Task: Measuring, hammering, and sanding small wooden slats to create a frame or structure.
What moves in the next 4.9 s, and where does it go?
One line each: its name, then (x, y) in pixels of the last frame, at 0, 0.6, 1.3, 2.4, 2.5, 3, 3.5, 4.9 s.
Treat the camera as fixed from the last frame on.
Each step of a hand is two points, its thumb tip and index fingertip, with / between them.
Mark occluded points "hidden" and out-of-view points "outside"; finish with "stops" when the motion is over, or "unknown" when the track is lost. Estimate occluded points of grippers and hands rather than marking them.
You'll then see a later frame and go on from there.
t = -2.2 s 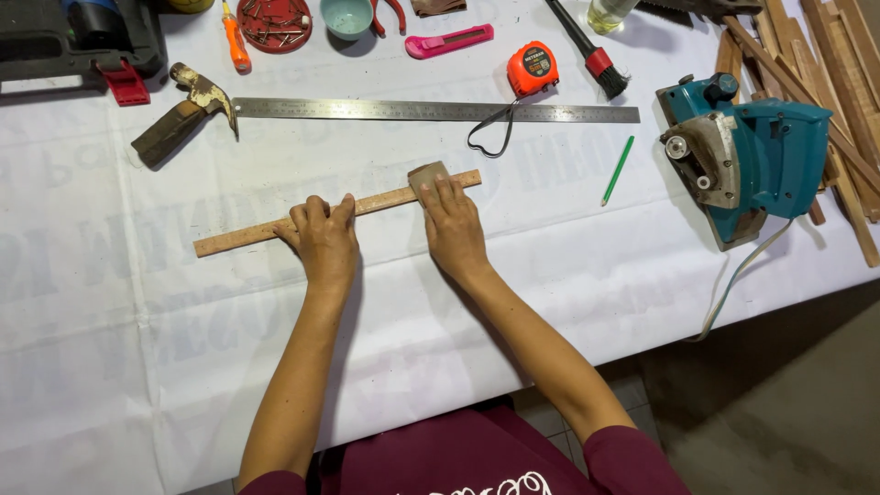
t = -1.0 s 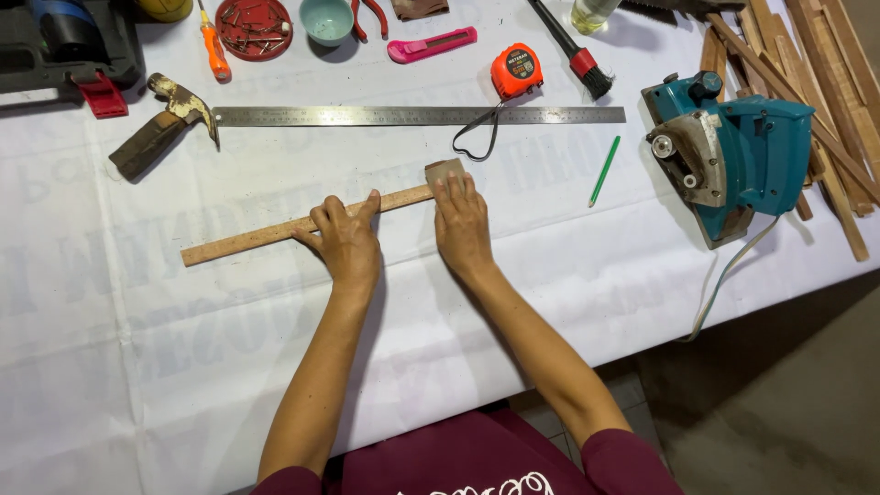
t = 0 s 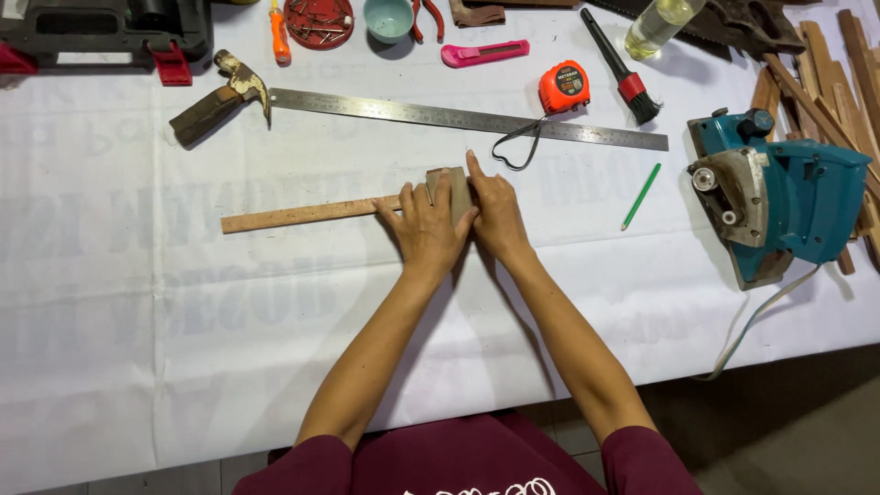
thin wooden slat: (360, 208) (362, 201) (367, 198) (352, 207) (351, 204) (340, 202) (333, 196) (335, 191)
folded sandpaper piece: (448, 193) (438, 196) (375, 194) (302, 206) (263, 205) (279, 202) (264, 201) (262, 197)
left hand: (470, 216)/(441, 172) (445, 218)/(428, 183) (399, 203)/(377, 178) (321, 219)/(304, 194) (290, 217)/(270, 193) (289, 213)/(274, 188) (280, 216)/(261, 192) (280, 209)/(260, 187)
right hand: (478, 205)/(469, 151) (470, 205)/(458, 164) (447, 207)/(426, 190) (359, 216)/(348, 203) (355, 217)/(342, 203) (330, 211)/(312, 194) (311, 208)/(299, 194) (316, 207)/(291, 191)

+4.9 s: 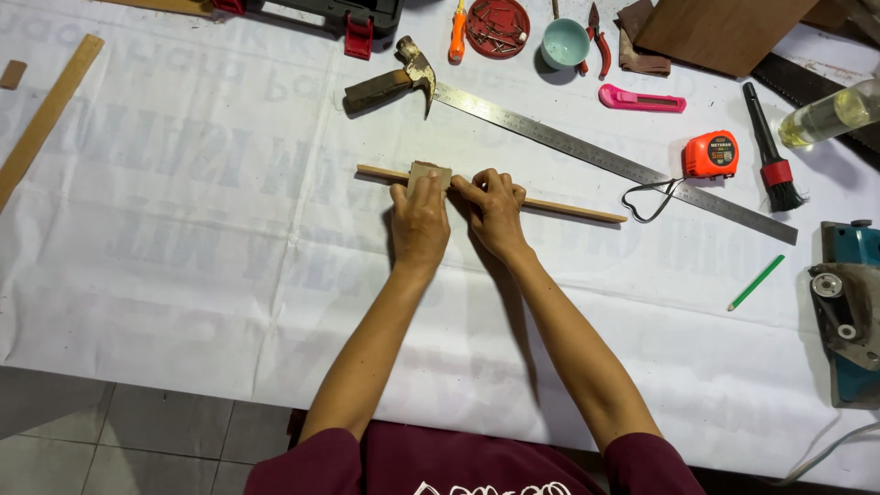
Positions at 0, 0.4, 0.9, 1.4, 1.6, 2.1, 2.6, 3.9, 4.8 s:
folded sandpaper piece: (428, 183) (433, 183) (450, 189) (444, 205) (437, 203) (486, 195) (526, 195) (597, 208) (619, 219)
left hand: (439, 197)/(430, 174) (447, 196)/(438, 173) (467, 197)/(455, 173) (427, 191)/(436, 166) (425, 189)/(434, 168) (430, 186)/(431, 179) (431, 187)/(438, 175) (540, 206)/(540, 200) (539, 208)/(541, 204)
right hand: (466, 203)/(452, 184) (465, 201)/(459, 179) (478, 200)/(474, 166) (463, 229)/(453, 177) (421, 244)/(443, 176) (472, 226)/(477, 178) (511, 230)/(519, 182) (574, 237)/(590, 193) (597, 242)/(616, 206)

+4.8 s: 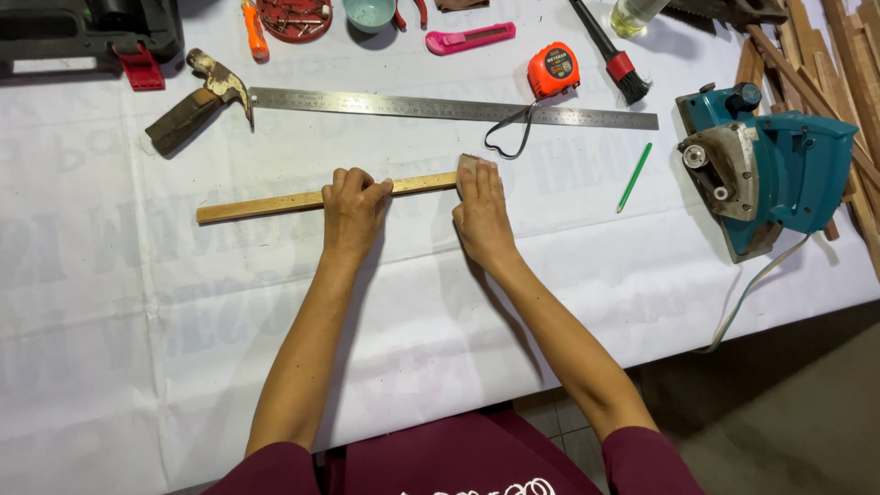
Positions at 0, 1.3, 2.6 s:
left hand: (389, 192)/(389, 188) (391, 198)/(387, 187) (465, 197)/(459, 169)

